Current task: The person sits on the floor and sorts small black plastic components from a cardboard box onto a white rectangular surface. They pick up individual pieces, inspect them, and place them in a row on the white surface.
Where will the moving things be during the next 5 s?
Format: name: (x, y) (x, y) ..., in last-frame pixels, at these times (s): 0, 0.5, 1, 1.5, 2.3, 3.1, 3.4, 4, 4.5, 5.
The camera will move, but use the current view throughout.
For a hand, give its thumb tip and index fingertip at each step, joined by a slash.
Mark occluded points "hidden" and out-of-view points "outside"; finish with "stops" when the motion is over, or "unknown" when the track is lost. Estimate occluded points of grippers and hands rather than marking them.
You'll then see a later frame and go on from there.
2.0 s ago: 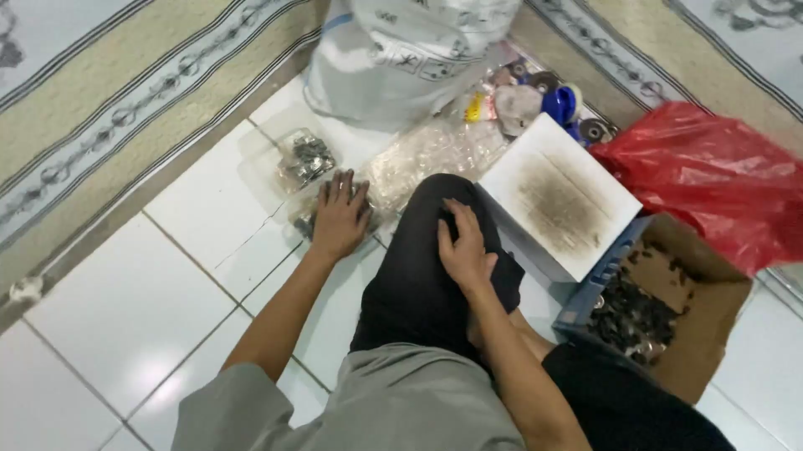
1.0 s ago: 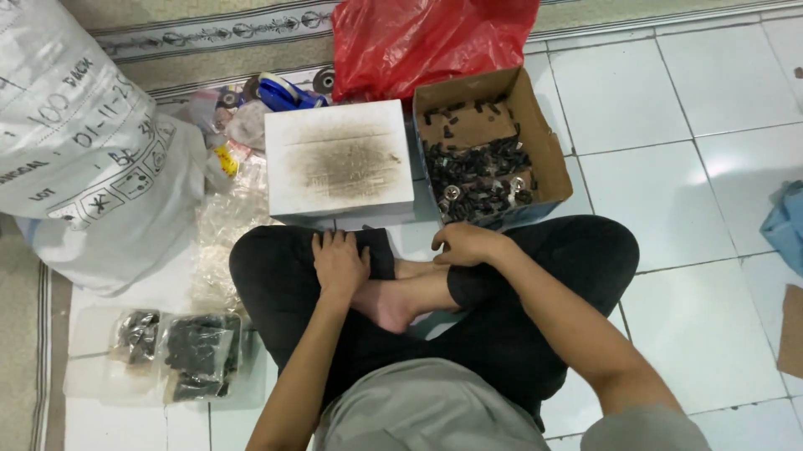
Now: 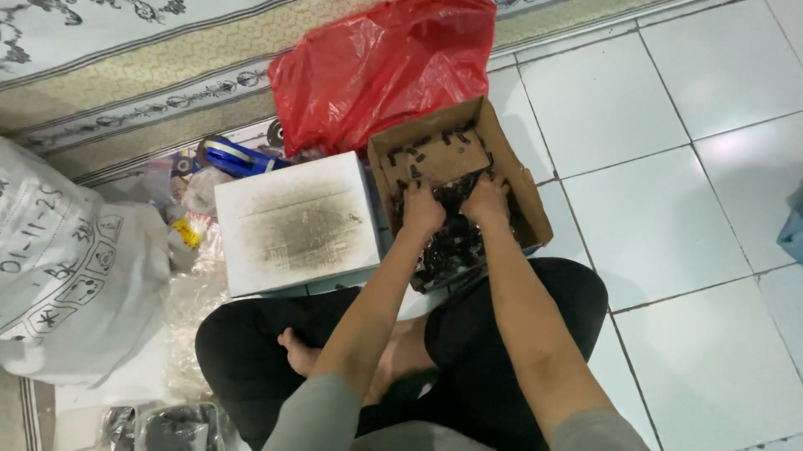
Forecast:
small black plastic component: hidden hidden hidden hidden hidden hidden hidden hidden (305, 284) (268, 344)
left hand: (434, 203)/(425, 181) (418, 227)/(416, 194) (429, 264)/(430, 225) (426, 220)/(425, 199) (437, 235)/(441, 229) (439, 211)/(442, 215) (439, 208)/(442, 208) (437, 212)/(438, 215) (299, 288)/(304, 276) (254, 354)/(255, 340)
right hand: (468, 202)/(485, 180) (459, 210)/(476, 193) (451, 253)/(473, 227) (466, 225)/(469, 202) (476, 227)/(467, 221) (455, 209)/(451, 205) (446, 202)/(448, 200) (451, 219)/(454, 218) (373, 256)/(369, 260) (277, 338)/(280, 338)

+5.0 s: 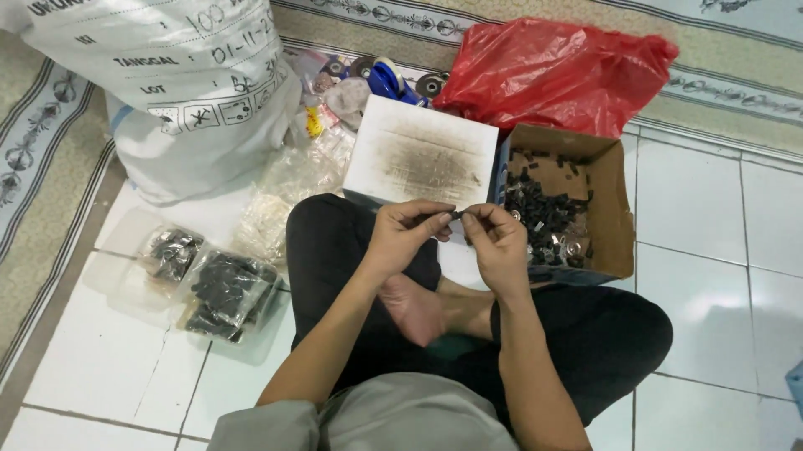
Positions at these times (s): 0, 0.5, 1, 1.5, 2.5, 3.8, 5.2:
small black plastic component: (455, 215) (453, 225) (453, 198) (481, 140) (481, 148) stops
left hand: (448, 216)/(452, 205) (449, 227)/(453, 218) (450, 196)/(454, 188) (436, 193)/(440, 190) (443, 200)/(446, 196) (532, 194)/(531, 199) (479, 211)/(479, 203)
right hand: (465, 215)/(464, 217) (458, 228)/(456, 231) (458, 202)/(463, 196) (477, 142)/(476, 136) (538, 181)/(547, 176) (544, 207)/(548, 206) (512, 210)/(512, 210)

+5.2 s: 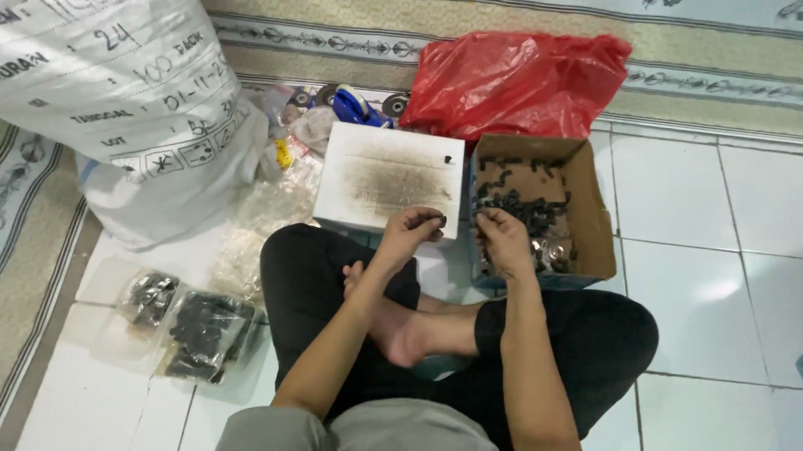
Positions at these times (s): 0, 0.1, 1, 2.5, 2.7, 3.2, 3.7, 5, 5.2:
small black plastic component: (442, 220) (425, 226) (412, 223) (423, 156) stops
small black plastic component: hidden hidden hidden hidden hidden hidden hidden (415, 212) (387, 223)
left hand: (441, 222)/(442, 214) (424, 227)/(426, 219) (405, 224)/(408, 216) (410, 222)/(412, 212) (411, 221)/(414, 213) (498, 211)/(498, 212) (493, 209)/(495, 213) (414, 214)/(414, 204) (382, 226)/(382, 212)
right hand: (478, 217)/(478, 217) (448, 226)/(448, 222) (416, 224)/(416, 222) (503, 173)/(512, 162) (489, 221)/(505, 207) (508, 217)/(508, 218) (504, 209)/(499, 217) (446, 208)/(443, 209) (405, 224)/(403, 222)

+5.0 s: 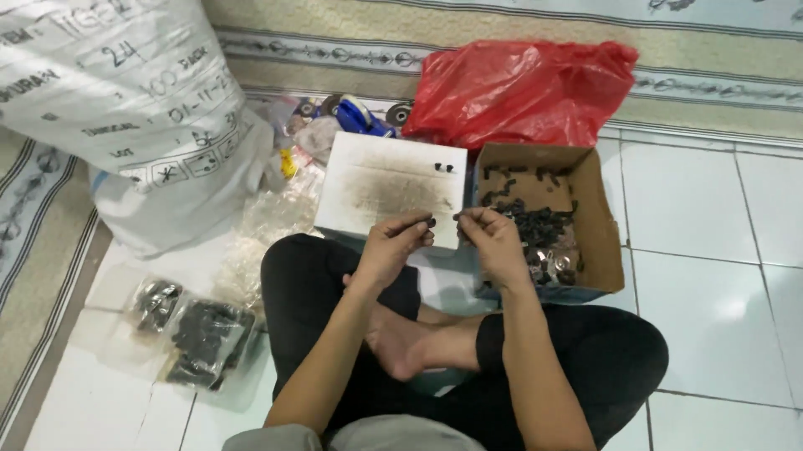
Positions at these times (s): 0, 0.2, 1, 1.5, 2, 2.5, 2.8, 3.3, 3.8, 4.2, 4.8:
small black plastic component: (430, 223) (401, 234) (389, 253) (405, 209) (424, 159) (420, 159) (422, 169) stops
left hand: (429, 225)/(429, 214) (396, 237)/(396, 222) (386, 258)/(388, 247) (405, 209)/(408, 201) (400, 173)/(403, 154) (407, 180)/(411, 159) (408, 178)/(412, 159) (495, 219)/(501, 215) (507, 231)/(506, 234) (502, 240)/(502, 245) (505, 218)/(506, 215)
right hand: (462, 219)/(459, 220) (420, 235)/(417, 233) (395, 254)/(393, 255) (407, 215)/(411, 207) (427, 158)/(426, 154) (424, 165)/(423, 159) (428, 162)/(429, 149) (524, 239)/(536, 231) (522, 236)/(521, 233) (527, 237)/(524, 240) (504, 223)/(517, 240)

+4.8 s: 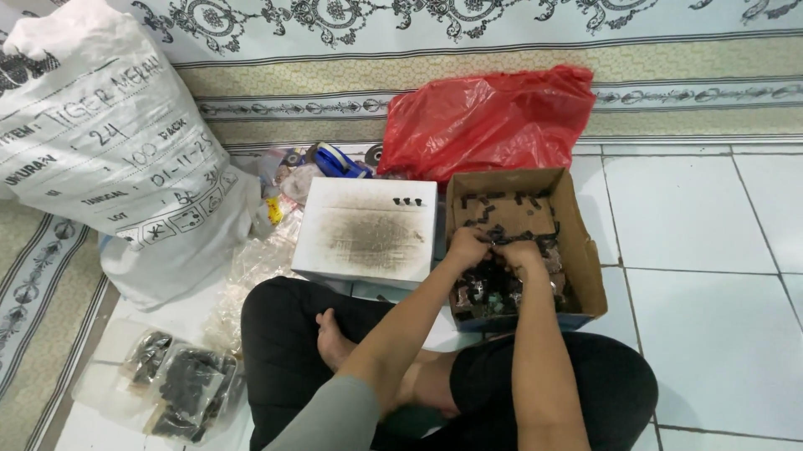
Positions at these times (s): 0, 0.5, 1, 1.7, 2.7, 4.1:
small black plastic component: hidden hidden hidden hidden (422, 258) (391, 295)
left hand: (488, 243)/(490, 239) (494, 229)/(492, 229) (504, 233)/(505, 236) (505, 235)/(507, 233) (420, 258)/(423, 249) (388, 293)/(395, 285)
right hand: (487, 248)/(506, 263) (528, 250)/(530, 257) (529, 241)/(525, 251) (552, 226)/(546, 232) (434, 256)/(427, 259) (399, 297)/(395, 299)

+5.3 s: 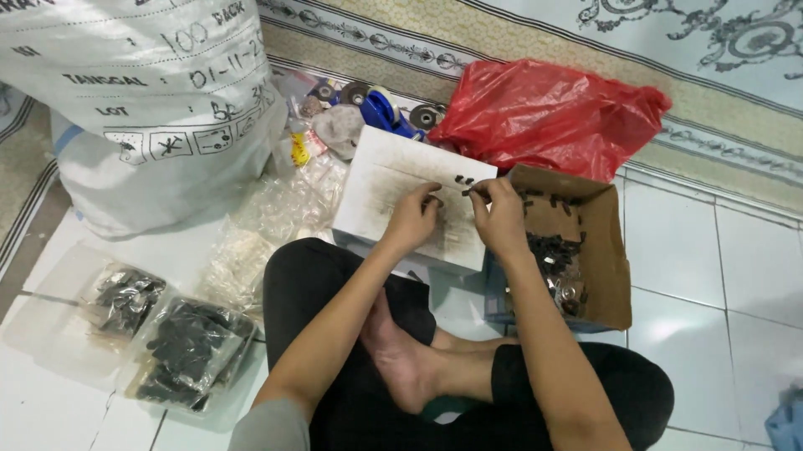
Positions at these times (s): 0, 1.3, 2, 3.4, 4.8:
small black plastic component: (467, 193) (452, 177) stops
left hand: (435, 200)/(441, 184) (490, 231)/(499, 219) (524, 261)/(522, 262) (546, 250)/(540, 250) (517, 294)/(519, 283)
right hand: (473, 194)/(475, 190) (565, 250)/(568, 244) (550, 266)/(545, 260) (591, 219)/(585, 227) (538, 297)/(530, 297)

